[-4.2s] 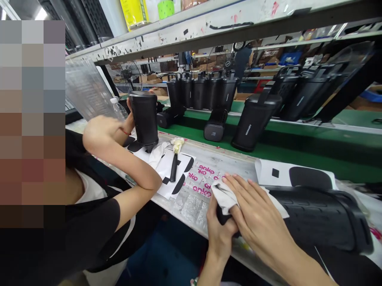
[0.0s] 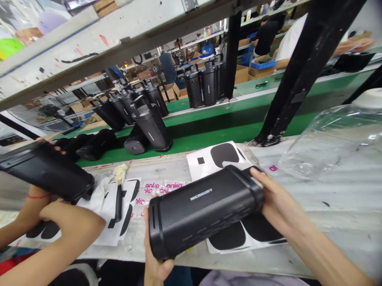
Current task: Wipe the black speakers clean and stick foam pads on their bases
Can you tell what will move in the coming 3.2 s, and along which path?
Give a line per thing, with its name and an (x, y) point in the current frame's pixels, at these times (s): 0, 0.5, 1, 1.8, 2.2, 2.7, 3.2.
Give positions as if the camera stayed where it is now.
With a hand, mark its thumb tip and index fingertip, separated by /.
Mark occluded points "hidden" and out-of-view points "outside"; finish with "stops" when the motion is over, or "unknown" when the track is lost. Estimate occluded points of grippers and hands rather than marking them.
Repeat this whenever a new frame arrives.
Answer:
black speaker with handle: (206, 211) (216, 195) (216, 199) (217, 210) (216, 209) stops
white wiping cloth: hidden hidden (183, 207) (275, 178) (280, 184) (279, 184) (282, 190)
left hand: (147, 220)/(151, 207) (168, 215)/(164, 192) (171, 220)/(166, 197) (179, 227)/(166, 196) stops

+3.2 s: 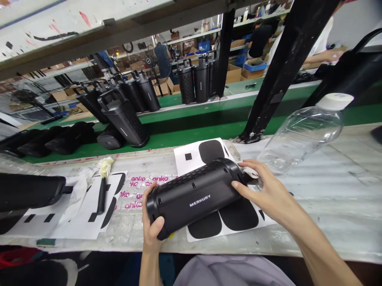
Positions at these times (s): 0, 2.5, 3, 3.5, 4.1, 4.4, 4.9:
black speaker with handle: (197, 196) (212, 206) (226, 203) (217, 202) (217, 205) (231, 224) (209, 202)
white wiping cloth: (254, 180) (273, 159) (290, 176) (246, 171) (248, 176) (256, 179) (268, 182)
left hand: (160, 214)/(151, 187) (174, 248)/(155, 196) (183, 226)/(166, 184) (182, 228)/(166, 182) (190, 225)/(167, 186) (200, 251)/(168, 199) (172, 213)/(156, 184)
right hand: (235, 180)/(237, 165) (274, 162)/(269, 170) (292, 163)/(290, 180) (248, 187)/(240, 168) (242, 196)/(229, 180) (295, 183)/(290, 198) (269, 172)/(256, 180)

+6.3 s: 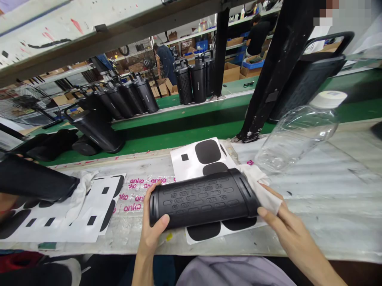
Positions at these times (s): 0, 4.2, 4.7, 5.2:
black speaker with handle: (204, 199) (199, 190) (200, 192) (227, 167)
white wiping cloth: (263, 188) hidden hidden (354, 83)

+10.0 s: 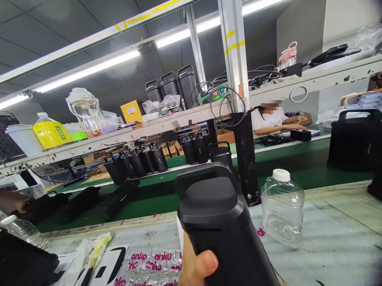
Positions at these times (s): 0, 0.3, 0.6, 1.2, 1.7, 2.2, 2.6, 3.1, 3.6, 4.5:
black speaker with handle: (224, 234) (228, 236) (232, 237) (234, 246) (232, 243) (225, 228) (225, 228) (222, 229) (224, 231) (223, 226)
white wiping cloth: hidden hidden hidden (263, 178) (207, 198) (205, 188) (206, 174) (200, 184) (202, 185) (228, 157)

